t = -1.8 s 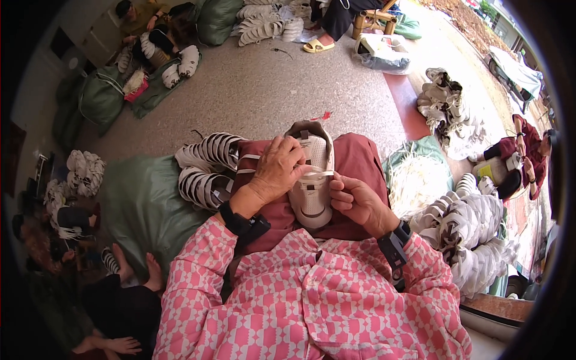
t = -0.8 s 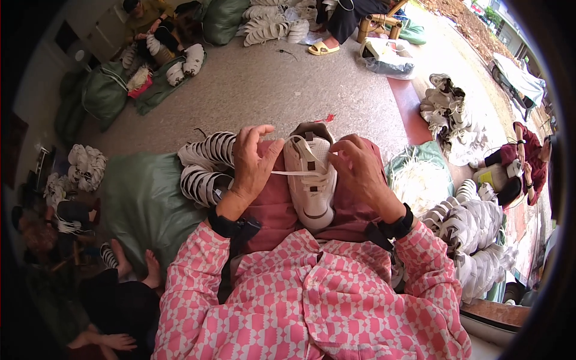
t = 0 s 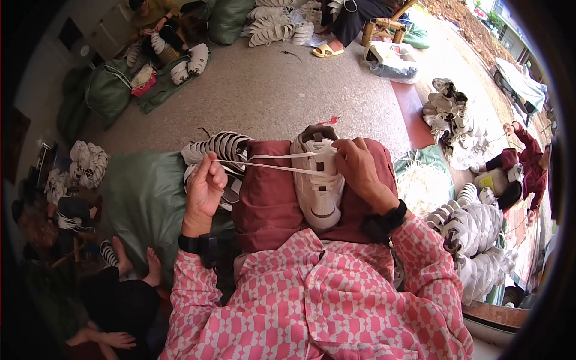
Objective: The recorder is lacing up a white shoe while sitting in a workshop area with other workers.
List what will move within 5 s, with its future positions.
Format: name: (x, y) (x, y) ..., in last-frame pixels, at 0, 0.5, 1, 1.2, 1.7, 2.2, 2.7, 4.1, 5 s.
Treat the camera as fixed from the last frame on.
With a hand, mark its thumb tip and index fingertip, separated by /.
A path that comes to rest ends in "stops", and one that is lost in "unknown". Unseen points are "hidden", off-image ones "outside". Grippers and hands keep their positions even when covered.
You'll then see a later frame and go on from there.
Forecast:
white shoelace: (297, 170) (303, 178) (304, 178) (304, 178) (295, 183) (307, 184) (306, 177) (332, 174) (338, 177)
left hand: (204, 157)/(214, 156) (151, 194)/(155, 186) (132, 180)/(142, 169) (123, 162)/(133, 152) (143, 167)/(153, 166) (302, 177)/(299, 179) (304, 174)/(303, 165) (317, 182)/(312, 172) (316, 152)/(313, 132)
right hand: (340, 155)/(338, 147) (474, 164)/(473, 159) (406, 182)/(407, 182) (355, 177)/(352, 171) (324, 179)/(327, 173) (317, 183)/(319, 178) (319, 185)/(319, 180) (352, 136)/(347, 140) (524, 240)/(520, 243)

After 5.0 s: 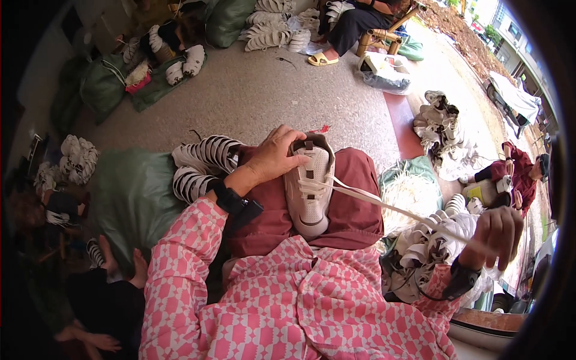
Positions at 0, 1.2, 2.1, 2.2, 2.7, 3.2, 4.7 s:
white sneaker: (310, 184) (308, 187) (309, 186) (309, 186) (309, 186) (309, 186) (329, 186)
white shoelace: (328, 185) (332, 181) (315, 184) (315, 184) (314, 185) (312, 186) (292, 169)
left hand: (306, 161)/(303, 141) (304, 178)/(317, 158) (307, 180)/(317, 160) (306, 180)/(316, 159) (307, 181)/(315, 161) (306, 181)/(317, 159) (161, 136)/(177, 133)
right hand: (512, 243)/(508, 246) (482, 185)/(478, 181) (323, 181)/(324, 176) (324, 181)/(325, 177) (326, 187)/(324, 183) (321, 183)/(318, 180) (307, 126)/(296, 125)

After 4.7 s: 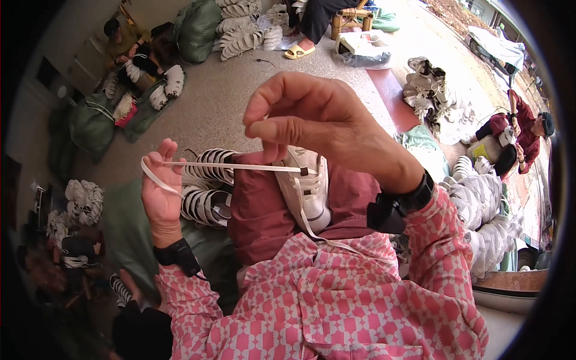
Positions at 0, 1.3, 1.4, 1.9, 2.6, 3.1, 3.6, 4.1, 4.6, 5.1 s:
white shoelace: (281, 168) (296, 194) (293, 194) (277, 181) (290, 183) (296, 186) stops
left hand: (149, 164)/(162, 157) (294, 187)/(295, 182) (288, 187)/(289, 182) (89, 222)/(102, 215) (287, 172)/(287, 165) (294, 180)/(293, 177) (292, 173)/(290, 172) (292, 172)/(289, 172) (295, 173)/(291, 174) (296, 176)/(292, 176)
right hand: (267, 127)/(257, 128) (298, 166)/(295, 158) (299, 166)/(296, 159) (302, 167)/(297, 159) (300, 167)/(295, 159) (301, 164)/(297, 159) (302, 163)/(298, 159) (300, 163)/(296, 158) (307, 172)/(296, 157) (309, 176)/(295, 157)

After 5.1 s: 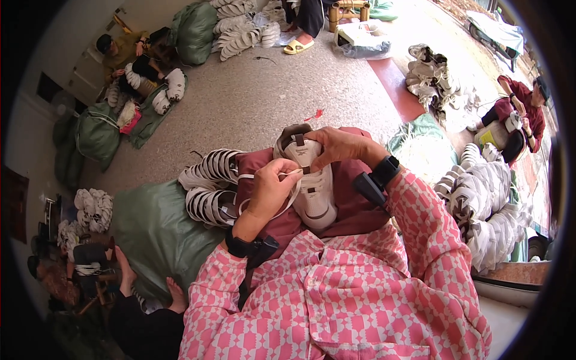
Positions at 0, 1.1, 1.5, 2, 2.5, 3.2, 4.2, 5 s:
white shoelace: (299, 183) (299, 182) (299, 182) (298, 179) (298, 182) (298, 181) (324, 161) (323, 164)
left hand: (300, 173)/(297, 172) (298, 172)/(289, 141) (299, 171)/(288, 141) (291, 169)/(289, 146) (297, 176)/(289, 144) (295, 173)/(294, 149) (298, 150)/(302, 152) (315, 153)/(314, 147)
right hand: (314, 171)/(299, 153) (318, 160)/(314, 136) (314, 170)/(316, 164) (318, 173)/(317, 172) (313, 172)/(312, 171) (309, 172)/(310, 172) (444, 128)/(442, 126) (356, 143)/(353, 142)

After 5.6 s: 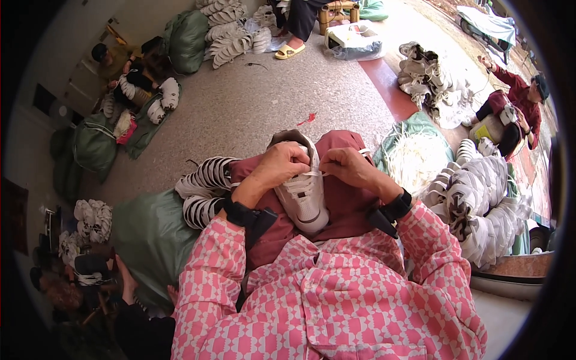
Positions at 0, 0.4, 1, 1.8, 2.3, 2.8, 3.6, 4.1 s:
white shoelace: (315, 175) (316, 175) (319, 176) (298, 171) (307, 170) (310, 170) (313, 172) (317, 167)
left hand: (307, 169)/(307, 166) (308, 171)/(307, 165) (306, 166)/(304, 162) (239, 163)/(237, 157) (288, 167)/(281, 157) (291, 166)/(286, 161) (304, 169)/(303, 164) (307, 166)/(303, 159)
right hand: (323, 169)/(323, 168) (322, 168)/(318, 153) (320, 167)/(309, 152) (331, 164)/(325, 157) (332, 155)/(328, 164) (333, 155)/(329, 163) (325, 170)/(320, 161) (323, 167)/(327, 162)

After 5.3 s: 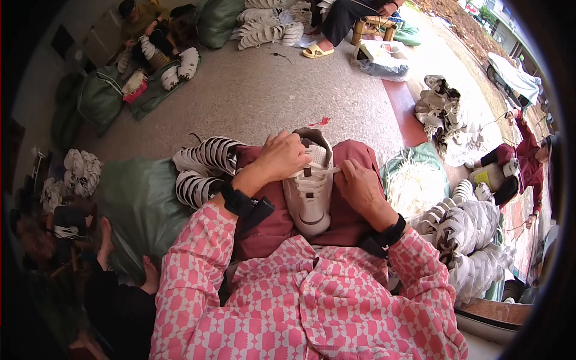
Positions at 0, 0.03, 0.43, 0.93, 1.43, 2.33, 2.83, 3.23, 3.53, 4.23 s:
white shoelace: (320, 172) (320, 172) (313, 171) (296, 174) (285, 173) (301, 176) (300, 181) (297, 178) (299, 179) (314, 171)
left hand: (307, 159)/(299, 159) (307, 159)/(299, 159) (298, 149)/(288, 149) (237, 159)/(249, 157) (141, 178)/(150, 169) (270, 171)/(271, 172) (293, 176)/(290, 178) (289, 170)/(298, 151) (295, 176)/(300, 161) (307, 177)/(307, 164)
right hand: (336, 174)/(341, 172) (337, 174)/(342, 172) (347, 174)/(352, 174) (346, 163)/(344, 156) (310, 167)/(310, 160) (354, 177)/(349, 173) (302, 190)/(302, 177) (318, 167)/(315, 160) (311, 166)/(309, 164) (327, 127)/(324, 135)

